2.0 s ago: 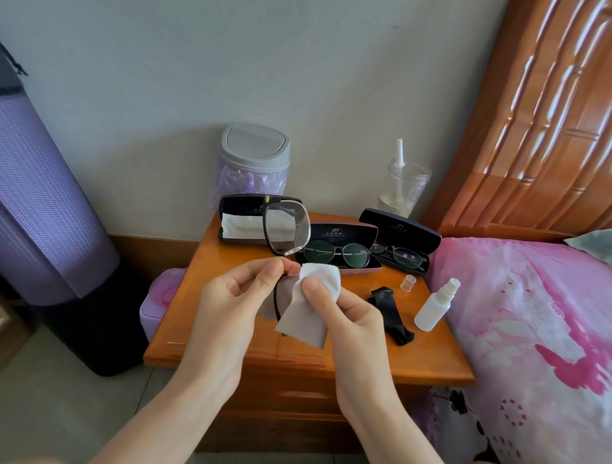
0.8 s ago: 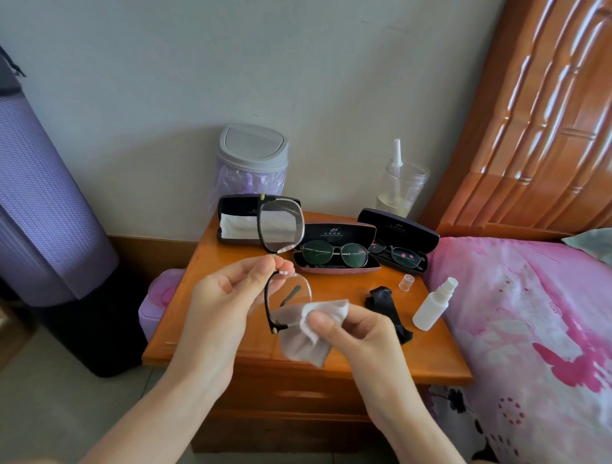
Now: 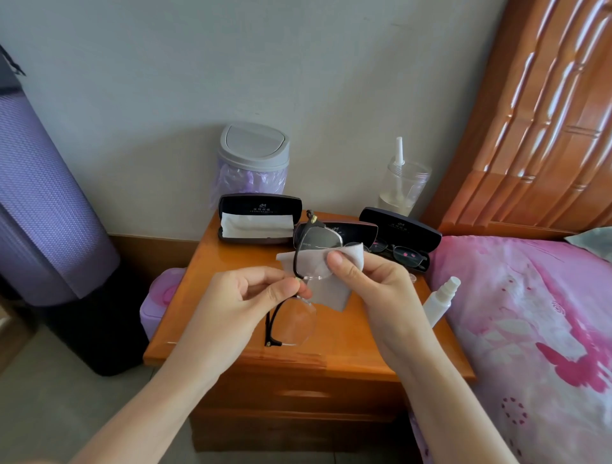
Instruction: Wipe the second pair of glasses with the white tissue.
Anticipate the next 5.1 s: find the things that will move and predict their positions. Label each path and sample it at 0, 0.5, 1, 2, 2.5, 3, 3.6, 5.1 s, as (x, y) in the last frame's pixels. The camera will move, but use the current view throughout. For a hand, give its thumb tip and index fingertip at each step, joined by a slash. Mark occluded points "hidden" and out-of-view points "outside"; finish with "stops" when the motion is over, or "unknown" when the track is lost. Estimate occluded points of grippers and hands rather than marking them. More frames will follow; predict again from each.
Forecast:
white tissue: (325, 273) (323, 270) (318, 269) (289, 262) (293, 266) (299, 271) (307, 271) (313, 273)
left hand: (300, 277)/(314, 286) (302, 282)/(308, 277) (301, 280)/(314, 263) (292, 277)/(294, 249) (296, 281)/(302, 254) (297, 281)/(302, 256) (289, 279)/(293, 254) (301, 286)/(305, 254)
right hand: (333, 257)/(313, 259) (338, 262)/(324, 253) (337, 258)/(324, 246) (347, 247)/(327, 261) (318, 256)/(295, 270) (319, 262)/(297, 268) (348, 264)/(330, 263) (304, 266)/(295, 267)

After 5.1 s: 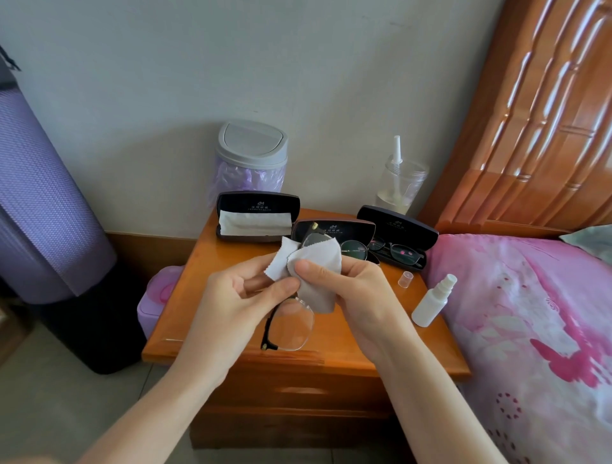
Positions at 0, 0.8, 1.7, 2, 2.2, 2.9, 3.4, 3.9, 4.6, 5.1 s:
black and gold half-rim glasses: (296, 290) (291, 285) (299, 283) (305, 286) (308, 283) (303, 282) (307, 285) (299, 279) (297, 273) (303, 281)
white tissue: (311, 270) (311, 268) (320, 266) (326, 262) (334, 252) (326, 275) (330, 258) (314, 281) (331, 284) (328, 258)
left hand: (299, 283)/(303, 251) (266, 250)/(274, 271) (303, 282)/(311, 280) (307, 284)/(313, 286) (308, 282)/(315, 287) (303, 280)/(311, 278) (311, 286)/(315, 288) (297, 279)/(307, 271) (295, 271)/(305, 272) (307, 280)/(313, 285)
right hand: (303, 263)/(293, 264) (321, 246)/(299, 267) (305, 262)/(301, 255) (317, 247)/(306, 249) (332, 229)/(318, 238) (309, 260)/(304, 265) (322, 239)/(314, 244) (305, 269)/(301, 268) (318, 278)/(312, 278) (322, 236)/(310, 246)

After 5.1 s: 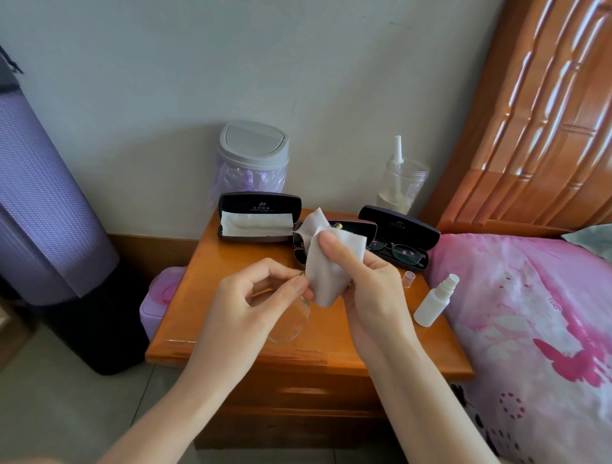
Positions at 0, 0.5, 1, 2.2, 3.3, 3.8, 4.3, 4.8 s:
black and gold half-rim glasses: (306, 281) (304, 278) (302, 280) (302, 277) (297, 274) (293, 271) (304, 280) (297, 263)
white tissue: (330, 258) (330, 256) (326, 264) (332, 260) (331, 259) (322, 277) (325, 260) (302, 277)
left hand: (310, 281)/(316, 285) (306, 278)/(312, 282) (306, 278)/(312, 283) (303, 279)/(305, 284) (299, 274)/(305, 277) (291, 271)/(300, 275) (308, 282)/(313, 287) (295, 275)/(302, 272)
right hand: (325, 236)/(312, 246) (326, 243)/(311, 252) (316, 250)/(308, 259) (329, 242)/(327, 246) (334, 235)/(324, 240) (331, 260)/(312, 269) (322, 245)/(313, 250) (297, 261)/(291, 257)

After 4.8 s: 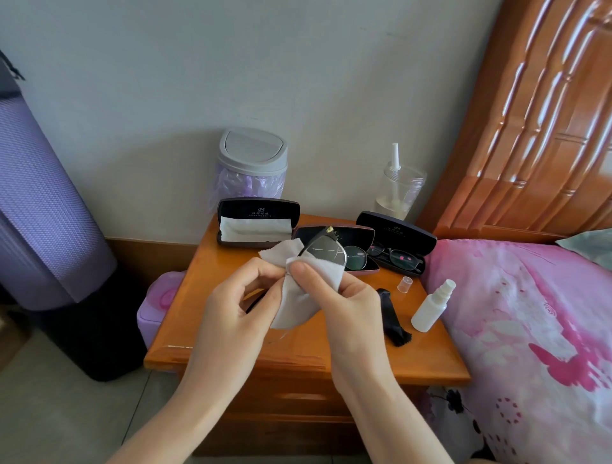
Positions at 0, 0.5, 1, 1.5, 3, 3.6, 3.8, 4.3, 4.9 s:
black and gold half-rim glasses: (296, 269) (299, 277) (300, 282) (301, 283) (284, 271) (294, 284) (296, 285) (302, 269) (280, 265)
white tissue: (301, 283) (332, 293) (318, 277) (333, 271) (332, 318) stops
left hand: (295, 281)/(302, 278) (297, 280)/(305, 282) (302, 286)/(308, 289) (301, 283)/(306, 286) (290, 266)/(289, 275) (296, 287)/(301, 294) (299, 287)/(303, 291) (256, 242)/(270, 224) (221, 239)/(244, 230)
right hand: (296, 267)/(290, 263) (322, 283)/(318, 284) (310, 263)/(302, 269) (344, 251)/(325, 259) (323, 299)/(333, 303) (348, 255)/(334, 248) (350, 259)/(334, 254) (363, 248)/(350, 247) (337, 245)/(324, 244)

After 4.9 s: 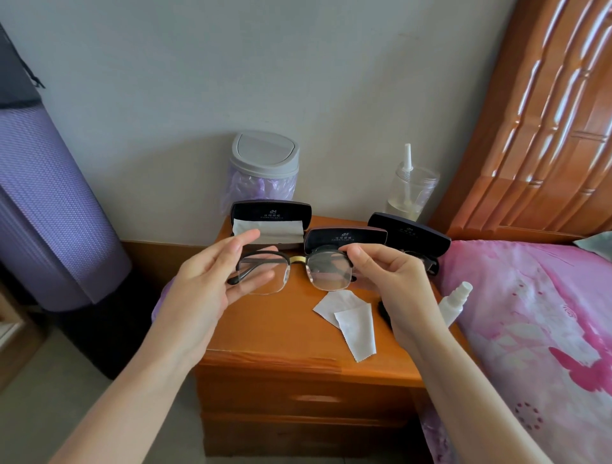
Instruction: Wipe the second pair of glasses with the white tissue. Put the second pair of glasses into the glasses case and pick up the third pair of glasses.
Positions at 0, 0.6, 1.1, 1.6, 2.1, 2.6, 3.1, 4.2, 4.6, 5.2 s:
black and gold half-rim glasses: (297, 268) (277, 205) (265, 225) (268, 229) (270, 231) stops
black full-rim glasses: (417, 263) (417, 263) (417, 263) (417, 263) (417, 263) (417, 263) (417, 263) (444, 227) (370, 263) (346, 252)
left hand: (238, 242)/(260, 233) (228, 242)/(239, 233) (258, 261)/(261, 250) (261, 264)/(264, 252) (261, 261)/(263, 248) (284, 273)/(286, 256) (336, 293)/(341, 272) (346, 283)/(344, 258) (349, 287)/(342, 248) (327, 275)/(313, 239)
right hand: (352, 248)/(339, 247) (314, 203)/(312, 205) (296, 215)/(296, 218) (302, 227)/(298, 225) (304, 227)/(298, 224) (356, 213)/(353, 210) (446, 269)/(440, 257) (495, 230)/(492, 217) (424, 253)/(419, 242) (408, 240)/(382, 236)

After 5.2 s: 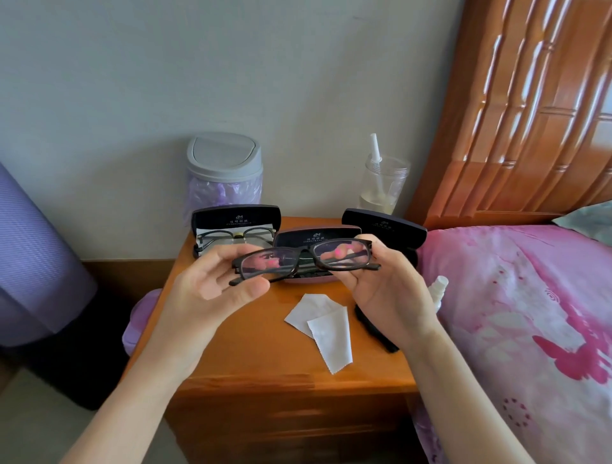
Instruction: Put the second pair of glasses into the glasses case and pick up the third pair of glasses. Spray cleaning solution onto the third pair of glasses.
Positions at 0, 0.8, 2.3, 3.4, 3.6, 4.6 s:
black full-rim glasses: (304, 258) (288, 266) (297, 279) (300, 282) (304, 286) (293, 278)
small white spray bottle: (435, 295) (435, 295) (390, 294) (354, 321) (321, 328) (424, 302)
left hand: (268, 293)/(263, 248) (256, 307)/(249, 244) (268, 321)/(264, 258) (275, 322)/(268, 260) (281, 324)/(273, 264) (270, 320)/(259, 260)
right hand: (368, 240)/(342, 237) (355, 245)/(335, 247) (381, 268)/(371, 224) (329, 314)/(328, 274) (300, 328)/(292, 280) (414, 298)/(431, 260)

